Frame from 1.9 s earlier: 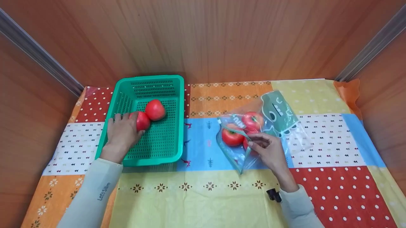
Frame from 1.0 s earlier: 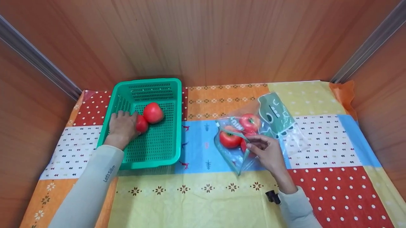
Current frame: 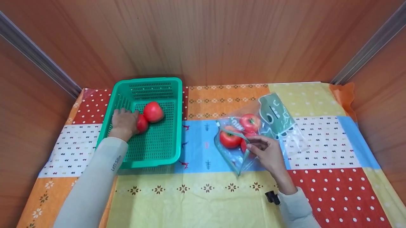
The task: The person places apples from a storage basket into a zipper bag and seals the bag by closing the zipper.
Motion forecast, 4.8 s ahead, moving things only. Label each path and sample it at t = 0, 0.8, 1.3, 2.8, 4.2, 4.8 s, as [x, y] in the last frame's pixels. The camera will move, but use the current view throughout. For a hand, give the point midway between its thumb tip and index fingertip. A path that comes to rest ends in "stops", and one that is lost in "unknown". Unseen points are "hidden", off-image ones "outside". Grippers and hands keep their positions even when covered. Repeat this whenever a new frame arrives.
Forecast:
red apple: [140, 124] [140, 128] [140, 130] [144, 127] [163, 126] [176, 128]
left hand: [134, 124] [135, 127] [135, 129] [139, 127] [159, 127] [172, 130]

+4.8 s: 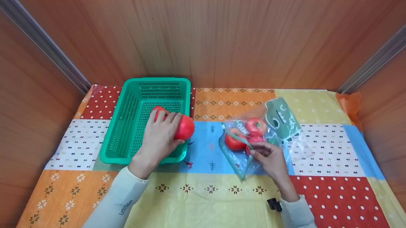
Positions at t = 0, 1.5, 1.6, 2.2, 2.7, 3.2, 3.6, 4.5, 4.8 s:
red apple: [183, 127] [209, 147] [210, 147] [217, 154] [224, 157] [229, 158] [233, 158] [239, 156] [240, 156]
left hand: [180, 129] [205, 148] [206, 149] [213, 155] [220, 158] [225, 159] [229, 159] [235, 157] [237, 156]

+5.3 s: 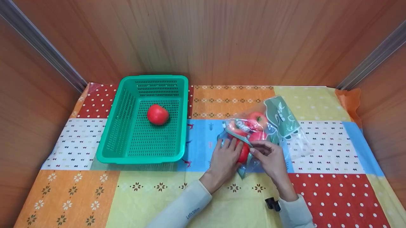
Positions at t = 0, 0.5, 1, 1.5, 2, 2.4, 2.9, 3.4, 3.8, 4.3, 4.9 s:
left hand: [239, 154] [241, 152] [242, 152] [242, 152] [240, 150] [239, 150] [228, 146] [211, 133] [192, 126] [172, 122] [155, 118]

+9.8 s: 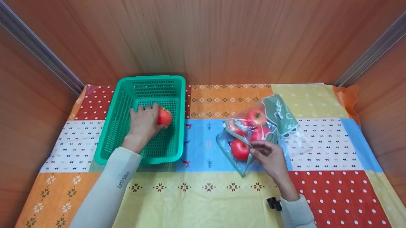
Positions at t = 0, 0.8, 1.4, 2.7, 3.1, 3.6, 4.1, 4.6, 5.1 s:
red apple with yellowish top: [162, 117] [165, 118] [170, 124] [199, 136] [206, 143] [213, 146] [218, 148] [223, 147] [225, 145]
left hand: [158, 117] [162, 118] [165, 124] [195, 138] [203, 145] [210, 148] [214, 149] [219, 148] [222, 146]

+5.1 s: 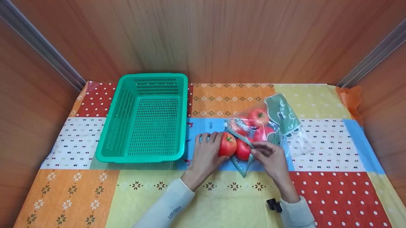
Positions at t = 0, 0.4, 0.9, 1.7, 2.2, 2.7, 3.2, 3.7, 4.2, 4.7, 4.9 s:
red apple: [243, 149] [244, 149] [245, 149] [246, 147] [247, 147] [248, 146] [252, 143] [255, 141] [258, 140] stops
red apple with yellowish top: [227, 144] [229, 143] [231, 143] [233, 142] [232, 142] [233, 143] [235, 143] [237, 142] [240, 141] [242, 140] [243, 140]
left hand: [223, 145] [226, 143] [227, 142] [229, 141] [228, 142] [228, 144] [230, 143] [233, 142] [235, 141] stops

